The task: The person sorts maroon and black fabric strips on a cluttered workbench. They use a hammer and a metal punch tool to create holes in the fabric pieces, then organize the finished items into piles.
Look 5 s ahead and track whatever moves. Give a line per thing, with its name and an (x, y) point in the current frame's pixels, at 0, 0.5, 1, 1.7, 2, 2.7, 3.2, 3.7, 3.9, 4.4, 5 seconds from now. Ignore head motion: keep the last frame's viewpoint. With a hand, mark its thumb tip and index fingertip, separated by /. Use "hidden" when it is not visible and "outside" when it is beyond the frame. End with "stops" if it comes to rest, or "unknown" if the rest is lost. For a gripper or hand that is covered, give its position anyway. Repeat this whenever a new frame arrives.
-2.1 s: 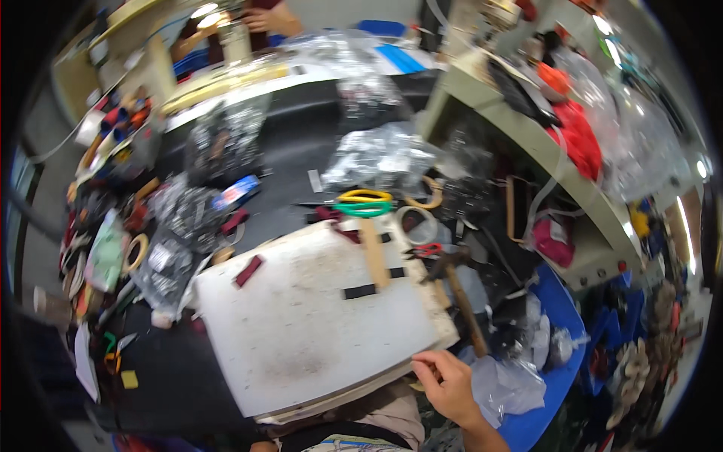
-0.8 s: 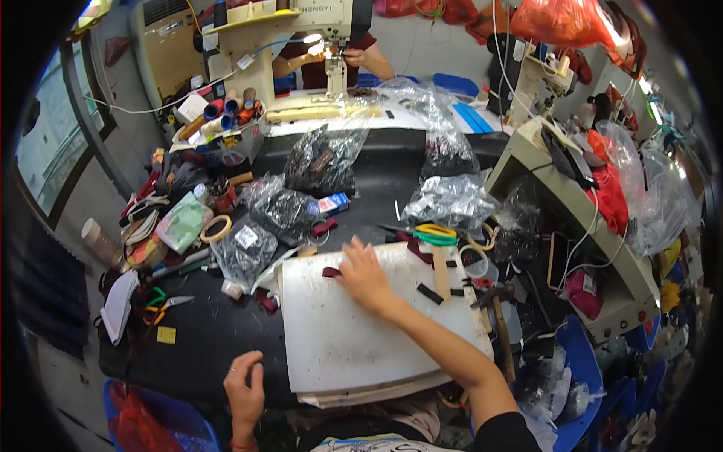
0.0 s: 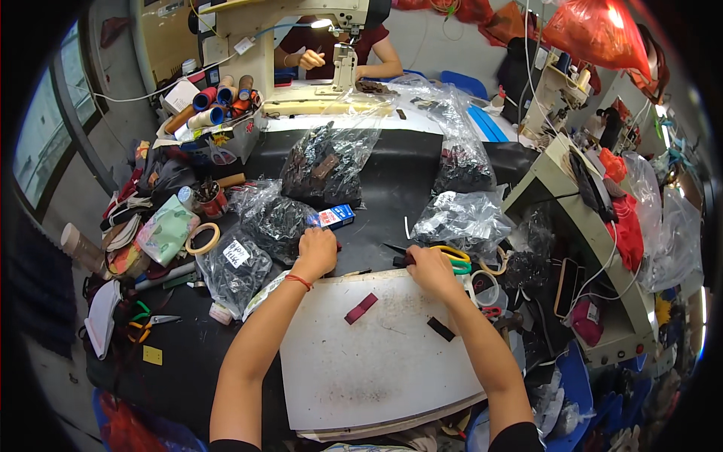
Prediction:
maroon fabric strip: (360, 308) (392, 328) (491, 376) hidden hidden hidden hidden hidden hidden hidden hidden
folded maroon fabric strip: (331, 245) (383, 307) (490, 371) hidden hidden hidden hidden hidden hidden hidden hidden
small bunch of maroon strips: (404, 261) (398, 304) (493, 370) hidden hidden hidden hidden hidden hidden hidden hidden
large clear plastic bag for strips: (461, 156) (461, 156) (461, 156) (468, 161) (480, 104) (353, 273) (344, 265) (390, 244) stops
white handwritten notepad: (102, 318) (102, 318) (102, 318) (102, 318) (102, 318) (102, 318) (102, 318) (102, 318) (102, 318) (111, 305) (183, 338)
pile of black and maroon fabric strips: (463, 172) (463, 172) (463, 172) (464, 180) (476, 134) (377, 276) (374, 268) (396, 218) stops
left hand: (329, 250)/(328, 243) (373, 321)/(379, 313) (461, 371)/(480, 343) (312, 262)/(318, 244) (302, 256)/(307, 243) (324, 309)/(297, 264) (301, 299)/(298, 277) (337, 352)/(338, 337) (200, 329)/(193, 319) (96, 330)/(91, 336) (130, 313)/(120, 300)
right hand: (415, 265)/(414, 254) (393, 302)/(398, 285) (483, 378)/(487, 361) (472, 158)/(492, 151) (507, 97)/(505, 103) (402, 242)/(402, 226) (398, 233)/(399, 245) (425, 204)/(423, 202) (428, 219)/(427, 216) stops

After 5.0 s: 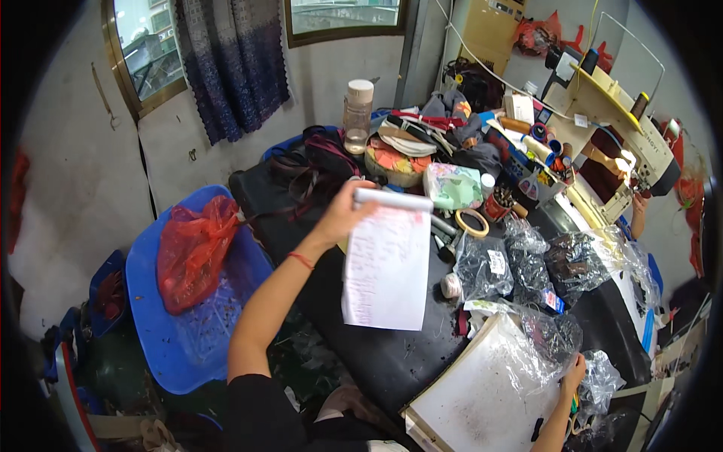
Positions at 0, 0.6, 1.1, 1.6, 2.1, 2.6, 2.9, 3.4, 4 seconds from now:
large clear plastic bag for strips: (542, 345) (547, 342) (571, 368) (593, 369) (609, 373) (635, 384) (614, 369) (599, 385) (617, 365)
pile of black and maroon fabric strips: (554, 338) (560, 337) (555, 376) (554, 381) (529, 385) (510, 388) stops
clear bag of black buckles: (529, 262) (529, 262) (529, 262) (529, 262) (529, 262) (529, 262) (529, 262) (513, 266) (563, 300)
left hand: (371, 200)/(367, 181) (511, 377)/(529, 352) (519, 434)/(553, 420) (488, 440)/(530, 409) (468, 432)/(509, 395) (462, 422)/(489, 395) (484, 353)/(498, 342) (520, 245)/(516, 229) (572, 290)/(561, 288)
right hand: (576, 352)/(573, 353) (591, 342)/(589, 342) (621, 344)/(622, 337) (653, 366)/(660, 356) (658, 356)/(666, 347) unknown

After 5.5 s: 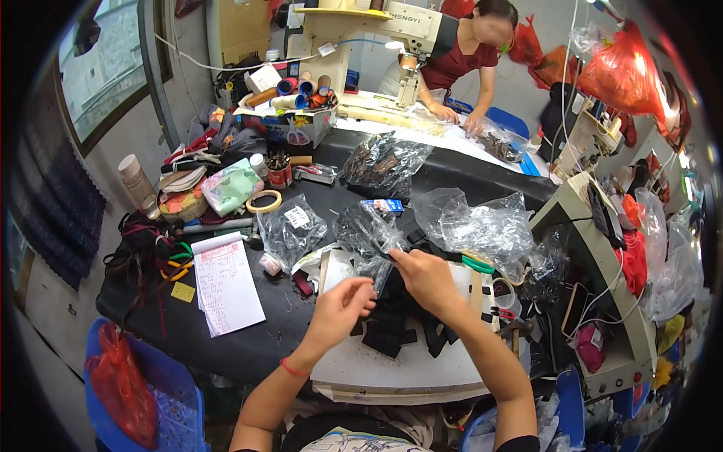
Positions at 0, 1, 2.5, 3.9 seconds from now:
black plastic buckle: hidden (375, 357) (388, 345) (381, 360)
left hand: (368, 287)/(372, 284) (365, 343)/(372, 357) (381, 348)/(394, 345) (371, 374)/(368, 335)
right hand: (398, 265)/(392, 249) (387, 370)/(391, 352) (377, 374)/(382, 362) (396, 372)/(400, 358)

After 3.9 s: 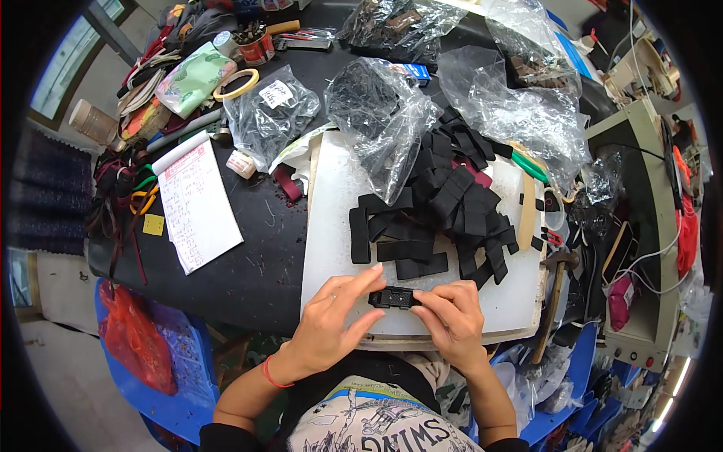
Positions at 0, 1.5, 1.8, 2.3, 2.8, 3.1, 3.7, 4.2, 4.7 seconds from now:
white handwritten notepad: (197, 203) (197, 203) (213, 201) (135, 171) (133, 209) (173, 230) (174, 222) stops
black plastic buckle: (394, 298) (428, 274) stops
clear bag of parts with white label: (271, 112) (271, 112) (271, 112) (271, 112) (271, 112) (271, 112) (271, 112) (281, 104) (287, 105)
wooden-handled hammer: (556, 289) hidden (554, 281) (556, 276) (558, 274) (564, 271) (559, 282) (564, 274) (569, 278)
left hand: (380, 315)/(376, 264) (225, 227)/(216, 211) (181, 170)/(176, 151) (75, 205)/(69, 198) (89, 219)/(96, 215) (130, 191)/(123, 180) (227, 158)/(244, 114) (245, 122)/(254, 101) (252, 118)/(247, 107)
right hand: (415, 310)/(420, 293) (524, 271)/(534, 263) (544, 287)/(554, 281) (550, 277)/(556, 273) (552, 275)/(561, 270) (562, 272)/(565, 271) (559, 279)/(555, 282) (566, 277)/(564, 278) (570, 279)/(568, 279)

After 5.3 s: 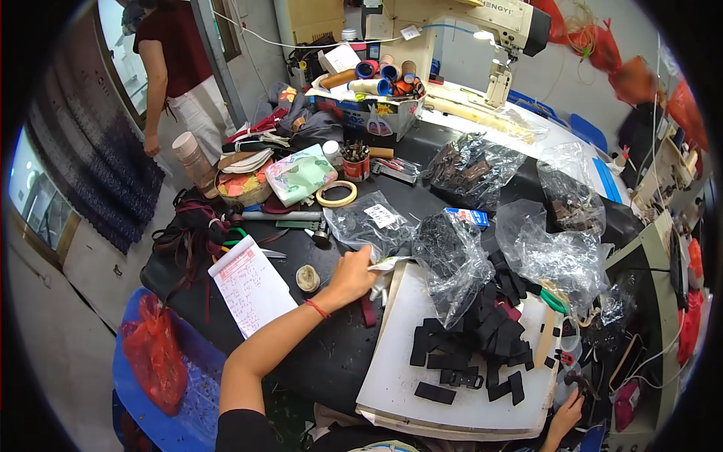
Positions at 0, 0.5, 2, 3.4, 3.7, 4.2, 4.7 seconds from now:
large clear plastic bag for strips: (544, 249) (544, 249) (544, 249) (581, 253) (578, 263) (584, 261) (587, 265)
clear bag of black buckles: (451, 262) (454, 261) (433, 201) stops
left hand: (375, 270)/(367, 259) (417, 273)/(456, 240) (448, 356)/(449, 275) (448, 357)/(464, 308) (453, 357)/(470, 303) (409, 334)/(414, 285) (284, 314)/(262, 287)
right hand: (576, 391)/(576, 394) (572, 394)/(570, 399) (569, 392)/(574, 392) (551, 276)/(563, 257) (547, 268)/(561, 249) (555, 277)/(570, 254) (559, 277)/(576, 257)

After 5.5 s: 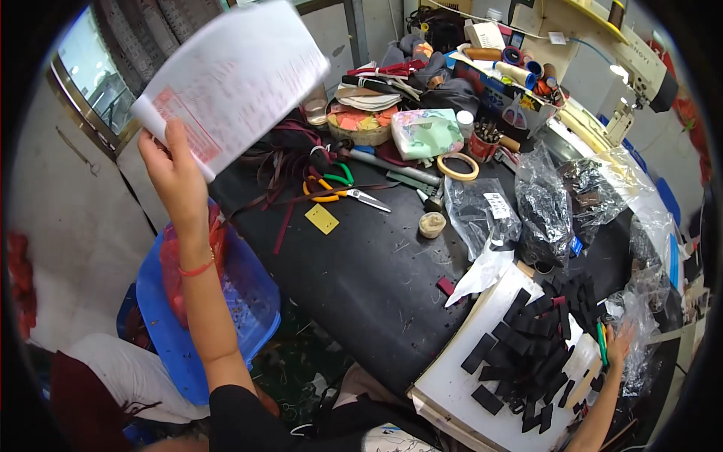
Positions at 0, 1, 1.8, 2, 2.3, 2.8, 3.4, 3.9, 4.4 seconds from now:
white handwritten notepad: (232, 85) (332, 212) (368, 218) stops
pile of black and maroon fabric strips: (529, 353) (529, 353) (529, 353) (529, 353) (529, 353) (531, 348) (525, 373) stops
wooden-handled hammer: hidden (585, 427) (601, 429) (591, 433) (597, 429) (590, 434) (590, 434) hidden hidden
left hand: (184, 119)/(174, 115) (286, 232)/(271, 216) (293, 224)/(284, 212) (285, 226)/(275, 215) (321, 235)/(314, 211) (501, 373)/(552, 326) (505, 358)/(539, 345) (543, 295)/(553, 278) (547, 304)/(549, 288)
right hand: (610, 330)/(628, 319) (592, 418)/(601, 415) (590, 436)/(594, 432) (583, 436)/(591, 431) (577, 434)/(591, 427) (517, 377)/(559, 327) (539, 394)/(557, 367) (582, 321)/(590, 302) (574, 313)/(580, 299)

